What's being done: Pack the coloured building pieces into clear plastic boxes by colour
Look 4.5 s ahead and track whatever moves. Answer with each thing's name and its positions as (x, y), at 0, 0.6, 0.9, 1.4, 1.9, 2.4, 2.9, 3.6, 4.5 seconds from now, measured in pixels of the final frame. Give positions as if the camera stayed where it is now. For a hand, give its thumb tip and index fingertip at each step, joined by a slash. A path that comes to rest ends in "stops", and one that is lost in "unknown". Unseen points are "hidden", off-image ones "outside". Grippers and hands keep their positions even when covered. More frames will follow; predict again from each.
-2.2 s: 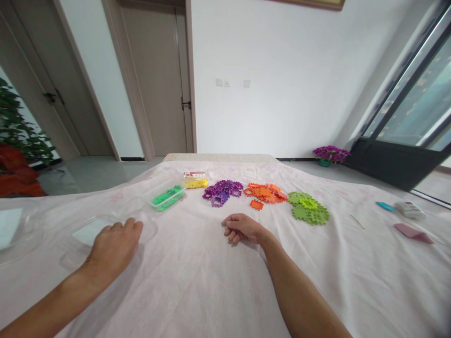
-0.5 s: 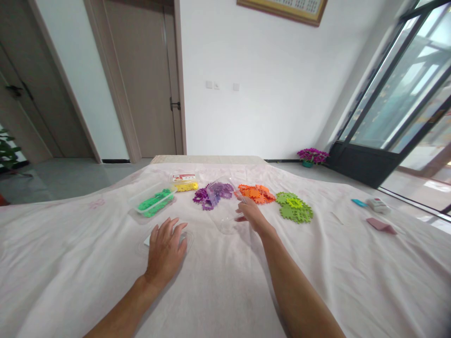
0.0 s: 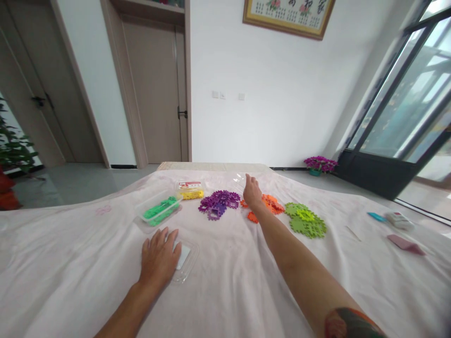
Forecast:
clear plastic box: (232, 189) (222, 195) (220, 203) (225, 205) (210, 222) (222, 218) (172, 284) (182, 279) (184, 288)
clear lid with white label: (173, 256) (173, 257) (172, 256) (175, 257) (179, 260) (179, 260) (124, 258) (119, 261) (119, 261)
pile of purple building pieces: (219, 203) (217, 204) (214, 210) (218, 233) (217, 243) (224, 249) stops
purple square frame piece: hidden hidden hidden hidden hidden hidden hidden (231, 236) (178, 254)
left hand: (176, 242)/(176, 231) (176, 242)/(176, 231) (175, 240)/(176, 231) (178, 240)/(177, 229) (176, 240)/(171, 232) (175, 235)/(171, 242) (113, 233)/(107, 229) (181, 237)/(178, 228) (184, 242)/(187, 229)
right hand: (250, 188)/(246, 175) (240, 197)/(230, 187) (237, 203)/(226, 194) (245, 207)/(231, 195) (232, 213)/(214, 206) (233, 216)/(235, 199) (198, 255)/(194, 262) (237, 243)/(241, 235) (216, 274)/(200, 269)

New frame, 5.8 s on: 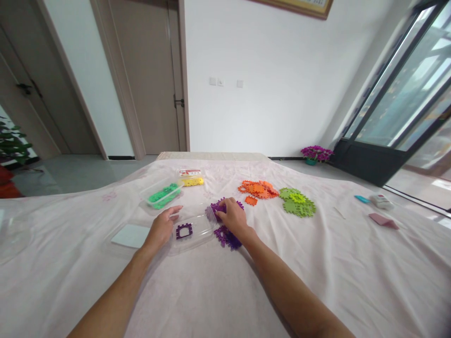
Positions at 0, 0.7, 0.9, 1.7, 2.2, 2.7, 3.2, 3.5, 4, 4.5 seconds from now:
small purple toothed piece: (220, 210) (182, 229) stops
purple openwork piece: hidden (223, 233) (223, 234) (221, 209) (197, 227) (199, 229) (199, 229) (199, 229) hidden hidden
purple toothed frame piece: hidden hidden hidden hidden hidden (223, 211) (224, 207) (211, 210) (195, 226) (195, 226)
left hand: (173, 225)/(181, 207) (178, 215)/(182, 208) (179, 214)/(182, 208) (178, 219)/(182, 209) stops
right hand: (218, 213)/(221, 207) (221, 214)/(217, 211) (225, 233)/(221, 223) (228, 202)/(226, 202) (205, 220)/(201, 221) (221, 221)/(222, 207) (226, 206)/(223, 202) (212, 207)/(211, 206) (233, 211)/(231, 203) (230, 218)/(233, 211)

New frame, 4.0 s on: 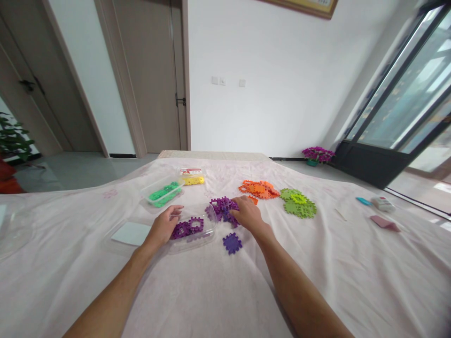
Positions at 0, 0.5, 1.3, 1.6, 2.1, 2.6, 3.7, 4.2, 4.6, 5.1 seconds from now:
purple openwork gear: (232, 217) (231, 215) (214, 206) (212, 209) (209, 208) (203, 215) (198, 222) (192, 226) stops
flat purple toothed piece: hidden hidden hidden hidden hidden hidden (205, 220) (205, 213) (201, 210) (202, 222)
right hand: (233, 211)/(232, 202) (231, 217)/(233, 211) (216, 204)/(218, 204) (212, 208)/(214, 205) (210, 208)/(212, 204) (205, 213)/(204, 208) (208, 221)/(204, 220) (211, 211)/(208, 210) (208, 213)/(204, 213) (216, 208)/(213, 212)

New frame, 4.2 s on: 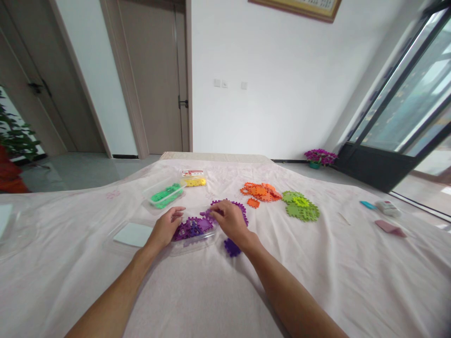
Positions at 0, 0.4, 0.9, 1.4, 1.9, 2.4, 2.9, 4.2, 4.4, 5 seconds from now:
flat purple toothed piece: (206, 215) (203, 212) (203, 224) (203, 224) (203, 224) (203, 224) hidden hidden hidden hidden
solid dark violet gear: (232, 247) (232, 247) (232, 247) (234, 246) (231, 224) (210, 214) (197, 225) (182, 231) stops
left hand: (183, 217)/(184, 209) (183, 217)/(185, 209) (182, 218)/(185, 209) (181, 218)/(184, 209) (182, 217)/(185, 209) (182, 218)/(184, 209) (182, 217)/(185, 209) (183, 215)/(185, 209) (184, 219)/(184, 210) (178, 226)/(185, 211)
right hand: (212, 213)/(209, 212) (209, 216)/(205, 215) (218, 210)/(215, 214) (230, 254)/(224, 234) (230, 220)/(226, 220) (214, 210)/(209, 207) (206, 220)/(203, 218) (187, 219)/(182, 215) (202, 207)/(193, 205) (239, 214)/(239, 202)

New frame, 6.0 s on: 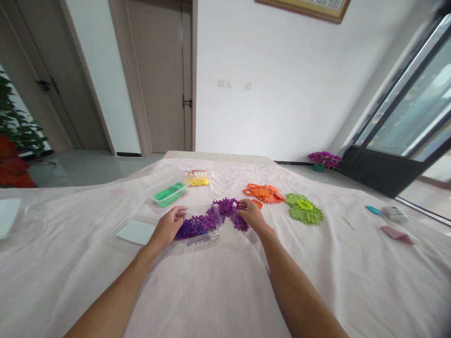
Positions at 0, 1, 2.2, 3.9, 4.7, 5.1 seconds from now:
purple lattice piece: (238, 208) (215, 207) (201, 222) (195, 226) stops
right hand: (239, 212)/(238, 205) (219, 207)/(217, 201) (209, 214)/(205, 208) (231, 218)/(229, 216) (241, 224)/(243, 213) (241, 224)/(242, 214)

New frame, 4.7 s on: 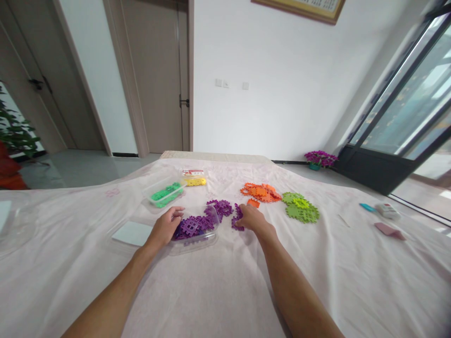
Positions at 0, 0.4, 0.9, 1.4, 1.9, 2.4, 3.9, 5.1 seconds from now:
clear plastic box: (195, 231) (195, 231) (195, 231) (195, 231) (195, 231) (196, 231) (197, 235) (199, 240)
purple square lattice piece: (239, 212) (239, 212) (237, 213) (237, 213) (237, 212) (237, 212) (211, 205) (208, 232)
right hand: (238, 224)/(240, 213) (238, 224)/(239, 214) (243, 219)/(238, 211) (242, 217)/(239, 211) (242, 217)/(240, 212) (242, 216)/(240, 213) (216, 205)/(213, 202) (212, 225)/(206, 228)

